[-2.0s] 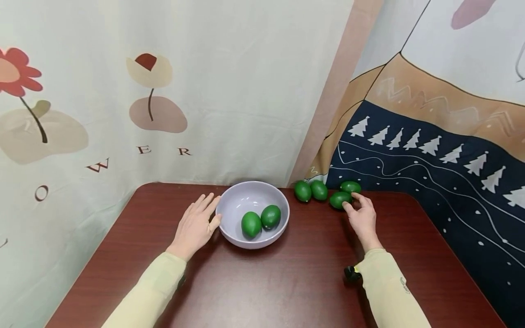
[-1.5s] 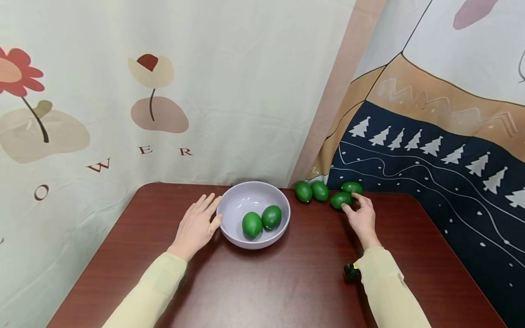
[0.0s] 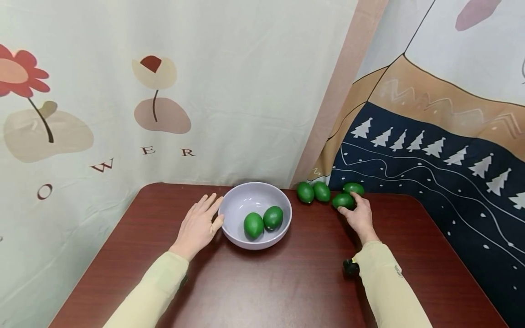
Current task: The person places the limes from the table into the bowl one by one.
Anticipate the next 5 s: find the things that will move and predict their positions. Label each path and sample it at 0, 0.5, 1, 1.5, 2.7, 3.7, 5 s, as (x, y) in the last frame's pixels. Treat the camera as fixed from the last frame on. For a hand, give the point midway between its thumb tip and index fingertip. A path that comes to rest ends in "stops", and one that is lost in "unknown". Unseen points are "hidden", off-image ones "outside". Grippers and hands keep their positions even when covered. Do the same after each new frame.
green lime: (344, 201) (343, 203) (342, 204) (342, 204) (342, 203) (337, 199) (316, 194)
right hand: (340, 200) (340, 203) (340, 205) (339, 204) (337, 203) (331, 200) (308, 194)

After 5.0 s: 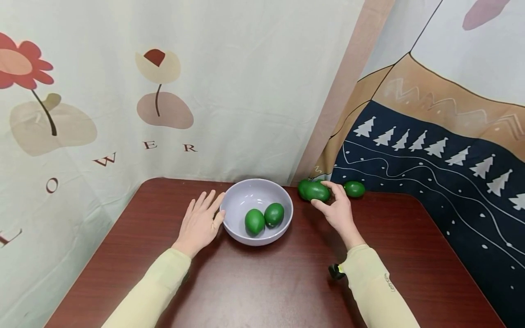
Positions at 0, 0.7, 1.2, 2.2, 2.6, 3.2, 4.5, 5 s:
green lime: (317, 192) (305, 191) (295, 192) (279, 195) (274, 194) (270, 195) (262, 196) (260, 199)
right hand: (310, 192) (297, 191) (288, 193) (272, 194) (268, 194) (262, 194) (255, 195) (253, 197)

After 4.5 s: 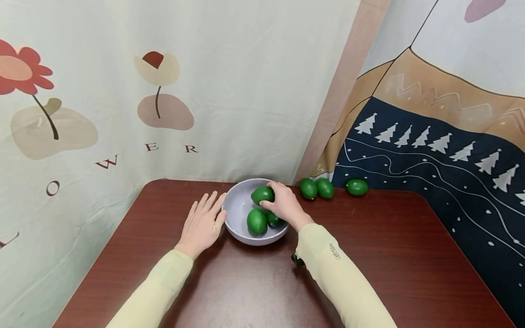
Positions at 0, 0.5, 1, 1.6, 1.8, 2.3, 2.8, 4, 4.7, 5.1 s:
right hand: (256, 195) (254, 197) (254, 199) (255, 201) (255, 199) (258, 195) (265, 194) (289, 193) (300, 191) (303, 190)

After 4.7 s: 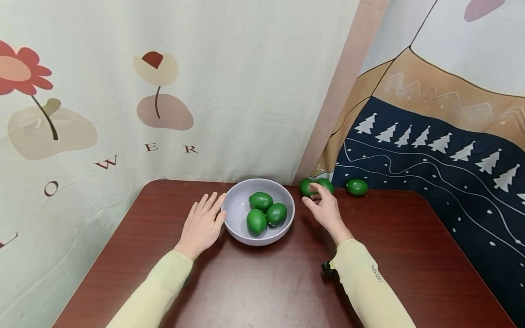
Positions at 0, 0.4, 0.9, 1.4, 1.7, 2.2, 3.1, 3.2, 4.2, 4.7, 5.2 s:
green lime: (308, 188) (308, 188) (308, 188) (309, 188) (308, 188) (308, 188) (304, 191) (304, 191) (305, 199) (306, 203) (308, 205)
right hand: (300, 191) (303, 190) (305, 186) (303, 186) (303, 186) (301, 186) (297, 191) (297, 192) (297, 199) (298, 203) (300, 204)

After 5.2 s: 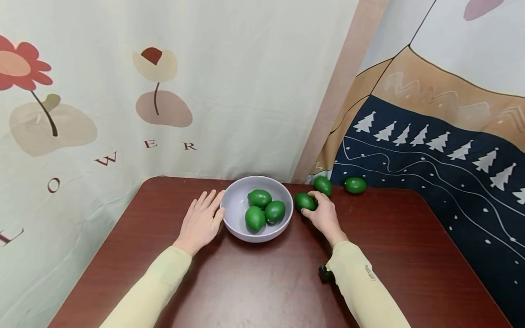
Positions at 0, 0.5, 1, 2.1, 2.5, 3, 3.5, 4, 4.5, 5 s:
green lime: (306, 202) (304, 197) (304, 193) (288, 190) (280, 191) (269, 191) (261, 194) (256, 194) (252, 195) (248, 196)
right hand: (299, 202) (299, 197) (298, 193) (282, 191) (273, 191) (262, 192) (254, 194) (248, 195) (245, 195) (240, 195)

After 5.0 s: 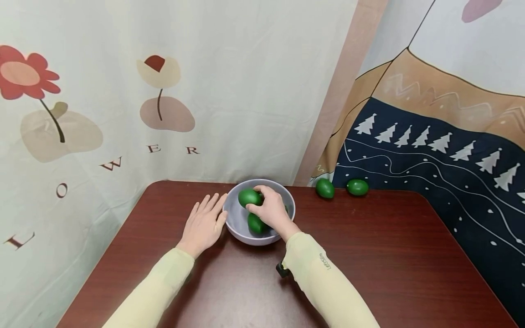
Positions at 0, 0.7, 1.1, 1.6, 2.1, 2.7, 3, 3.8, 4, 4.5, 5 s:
green lime: (250, 199) (245, 200) (244, 202) (243, 204) (243, 206) stops
right hand: (242, 198) (236, 198) (235, 200) (233, 204) (233, 205) (236, 205) (239, 204) (250, 198) (254, 197) (264, 195) (277, 192)

